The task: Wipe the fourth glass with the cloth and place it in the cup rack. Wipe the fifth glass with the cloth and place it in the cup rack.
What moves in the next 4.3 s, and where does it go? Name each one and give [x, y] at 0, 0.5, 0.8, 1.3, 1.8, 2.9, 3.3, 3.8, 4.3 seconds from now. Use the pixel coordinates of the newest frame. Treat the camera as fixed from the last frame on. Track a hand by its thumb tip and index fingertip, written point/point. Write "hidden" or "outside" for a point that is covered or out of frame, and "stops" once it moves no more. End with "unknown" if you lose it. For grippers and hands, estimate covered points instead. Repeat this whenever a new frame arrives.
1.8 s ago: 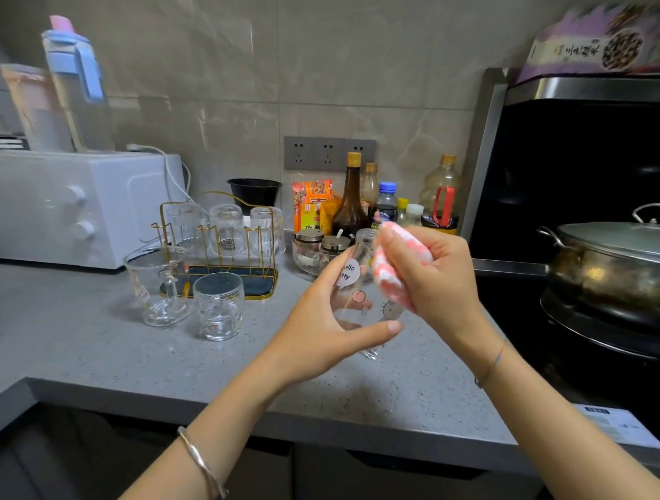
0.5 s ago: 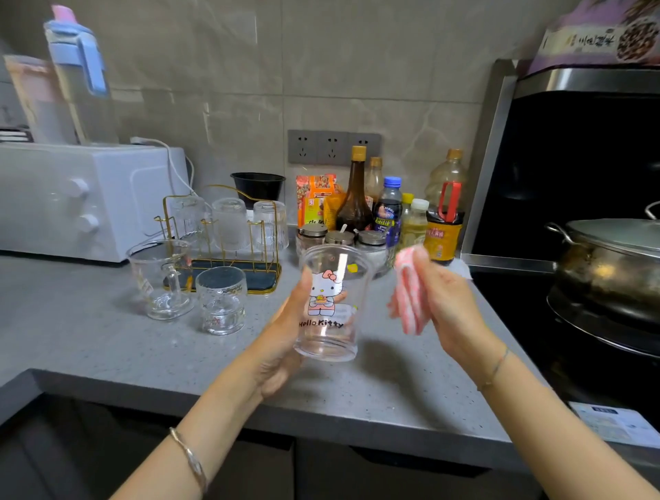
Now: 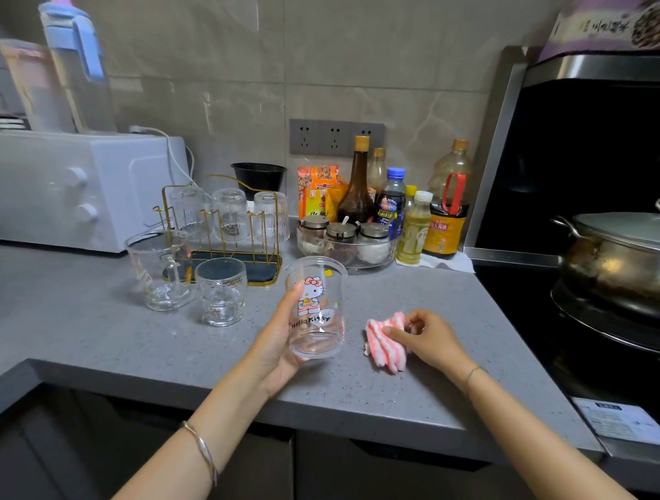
Hello Kitty printed glass: [316, 307] [298, 257] [297, 207] [259, 201] [252, 224] [256, 236] stops
pink and white striped cloth: [386, 343] [385, 336] [385, 336] [385, 336] [385, 336] [385, 336] [385, 336] [382, 344] [402, 330]
small clear textured glass: [222, 292] [222, 292] [222, 292] [222, 292] [222, 292] [222, 292] [219, 290] [289, 289] [320, 293]
left hand: [306, 287]/[326, 293] [307, 249]/[265, 239] [256, 214]/[249, 209] [245, 253]/[239, 266] [247, 254]/[235, 266] [240, 238]/[227, 236] [252, 292]/[200, 246] [315, 289]/[282, 257] [332, 269]/[324, 269]
right hand: [383, 329]/[400, 331] [316, 274]/[305, 273] [306, 216]/[321, 205] [253, 201]/[265, 162] [249, 223]/[253, 191] [262, 232]/[263, 209] [303, 287]/[302, 263] [356, 326]/[391, 316] [413, 305]/[407, 311]

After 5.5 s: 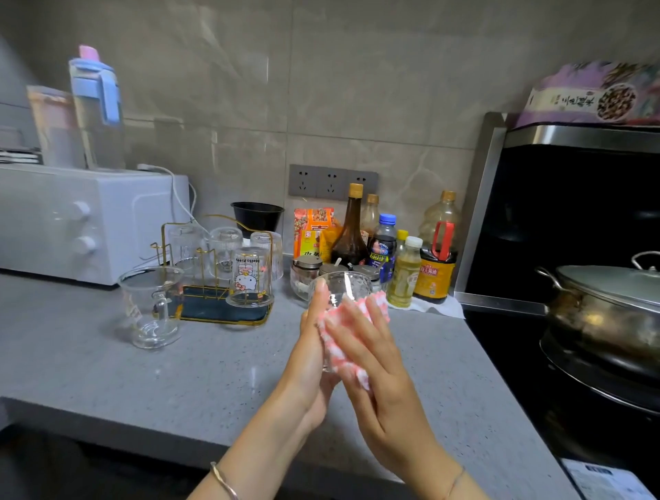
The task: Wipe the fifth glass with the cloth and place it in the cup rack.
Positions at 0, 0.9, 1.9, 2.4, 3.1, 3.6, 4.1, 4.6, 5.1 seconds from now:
pink and white striped cloth: [351, 335] [354, 333] [346, 348] [357, 294] [344, 333] [362, 303] [340, 351] [351, 309] [337, 351]
small clear textured glass: [342, 314] [339, 315] [340, 313] [342, 343] [333, 318] [340, 350] [339, 321] [334, 350] [335, 319]
left hand: [327, 282]/[359, 297] [324, 281]/[368, 298] [315, 281]/[371, 305] [331, 290]/[378, 312] [322, 284]/[371, 300] [328, 296]/[375, 322] [318, 288]/[372, 313] [320, 293]/[368, 311] [328, 288]/[373, 315]
right hand: [343, 349]/[328, 308] [350, 336]/[331, 293] [336, 355]/[323, 307] [359, 289]/[337, 258] [338, 331]/[319, 295] [350, 305]/[341, 268] [327, 357]/[319, 315] [335, 315]/[334, 268] [326, 355]/[316, 312]

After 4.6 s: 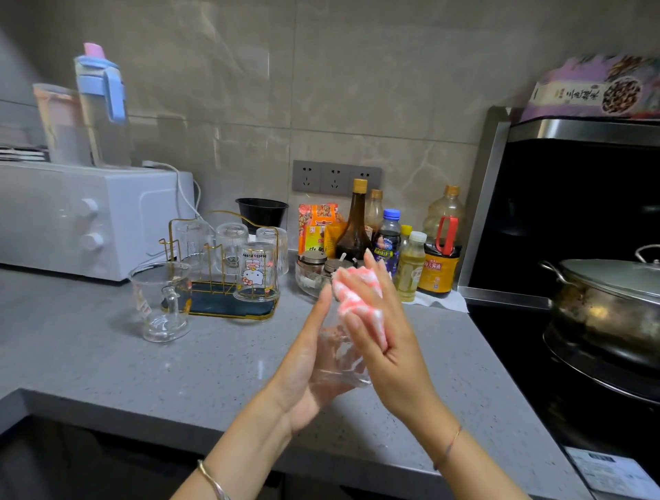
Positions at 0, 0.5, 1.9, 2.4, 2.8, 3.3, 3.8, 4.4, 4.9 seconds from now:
pink and white striped cloth: [361, 301] [347, 342] [361, 297] [340, 340] [358, 309] [347, 332] [374, 296] [398, 323] [366, 347]
small clear textured glass: [344, 341] [345, 311] [345, 329] [337, 300] [341, 326] [339, 304] [349, 326] [338, 319] [344, 367]
left hand: [330, 286]/[376, 303] [337, 281]/[382, 307] [332, 280]/[381, 302] [304, 273]/[375, 305] [326, 282]/[376, 299] [327, 279]/[373, 301] [338, 282]/[387, 305] [332, 286]/[355, 300] [360, 336]/[367, 352]
right hand: [346, 306]/[345, 261] [337, 345]/[326, 304] [353, 300]/[342, 257] [333, 351]/[324, 301] [347, 316]/[341, 267] [334, 345]/[326, 296] [367, 300]/[367, 249] [388, 308]/[376, 279] [359, 311]/[370, 341]

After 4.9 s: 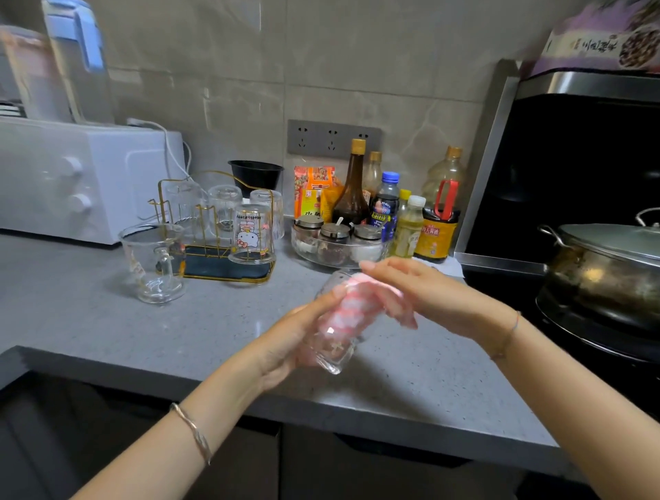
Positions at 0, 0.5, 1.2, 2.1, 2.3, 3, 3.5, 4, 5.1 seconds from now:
pink and white striped cloth: [363, 304] [359, 350] [357, 330] [362, 323] [364, 320] [365, 324] [361, 323] [366, 318] [374, 305]
small clear textured glass: [340, 323] [347, 351] [355, 327] [358, 326] [360, 322] [361, 326] [358, 317] [363, 321] [367, 308]
left hand: [357, 292]/[364, 310] [363, 316]/[376, 340] [339, 282]/[337, 307] [349, 295]/[342, 299] [356, 315]/[345, 278] [360, 316]/[350, 292] [336, 275]/[363, 312] [360, 318]/[353, 282] [340, 277]/[354, 283]
right hand: [356, 267]/[367, 298] [352, 384]/[341, 360] [343, 366]/[329, 321] [346, 360]/[338, 323] [359, 323]/[345, 302] [359, 340]/[345, 309] [348, 345]/[332, 315] [354, 330]/[347, 309] [356, 333]/[343, 306]

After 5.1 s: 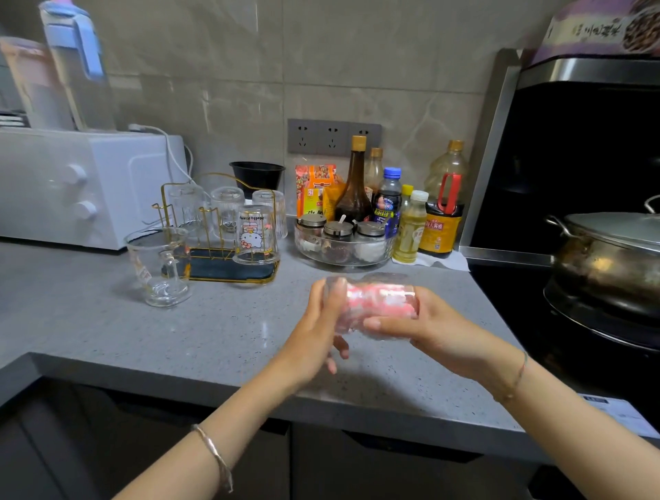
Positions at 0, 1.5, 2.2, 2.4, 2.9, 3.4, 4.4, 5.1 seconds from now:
pink and white striped cloth: [378, 302] [365, 304] [364, 315] [362, 301] [364, 307] [372, 311] [393, 307] [329, 282]
small clear textured glass: [371, 305] [360, 307] [358, 301] [357, 301] [361, 299] [367, 313] [347, 343] [329, 315]
left hand: [343, 275]/[357, 280] [358, 284]/[345, 273] [340, 264]/[350, 281] [357, 289]/[340, 271] [331, 268]/[351, 296] [365, 331]/[351, 277] [360, 292]/[372, 311] [321, 266]/[358, 288]
right hand: [361, 330]/[347, 303] [358, 346]/[342, 309] [351, 343]/[335, 304] [351, 338]/[338, 309] [353, 337]/[343, 307] [363, 319]/[349, 304] [393, 312]/[367, 304] [338, 311]/[324, 273]

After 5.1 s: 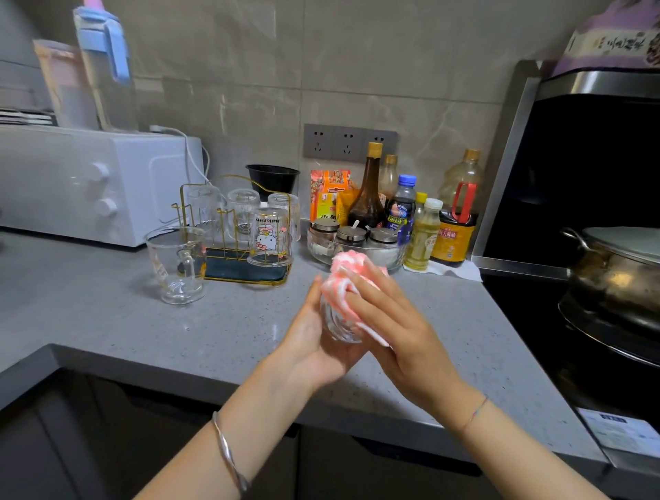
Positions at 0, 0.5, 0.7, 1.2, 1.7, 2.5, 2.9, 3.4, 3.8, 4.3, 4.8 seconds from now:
pink and white striped cloth: [349, 287] [356, 297] [362, 299] [369, 296] [414, 297] [389, 297] [387, 284] [412, 276] [412, 268] [413, 258] [421, 250]
small clear textured glass: [344, 320] [337, 300] [334, 293] [340, 290] [344, 311] [361, 327] [365, 311] [371, 303] [369, 290] [373, 278] [367, 272]
left hand: [338, 271]/[374, 294] [333, 269]/[381, 301] [319, 258]/[369, 297] [324, 252]/[375, 293] [339, 280]/[354, 292] [360, 288]/[371, 299] [399, 349]/[381, 303] [399, 323]/[392, 280] [388, 312]/[395, 276] [408, 313]/[379, 238] [356, 257]/[405, 258]
right hand: [356, 316]/[343, 278] [359, 333]/[343, 302] [361, 334]/[351, 301] [365, 333]/[354, 299] [440, 271]/[406, 273] [364, 268]/[370, 296] [365, 254]/[373, 291] [395, 242]/[400, 278] [396, 233]/[390, 259] [394, 221]/[400, 258] [408, 214]/[395, 236]

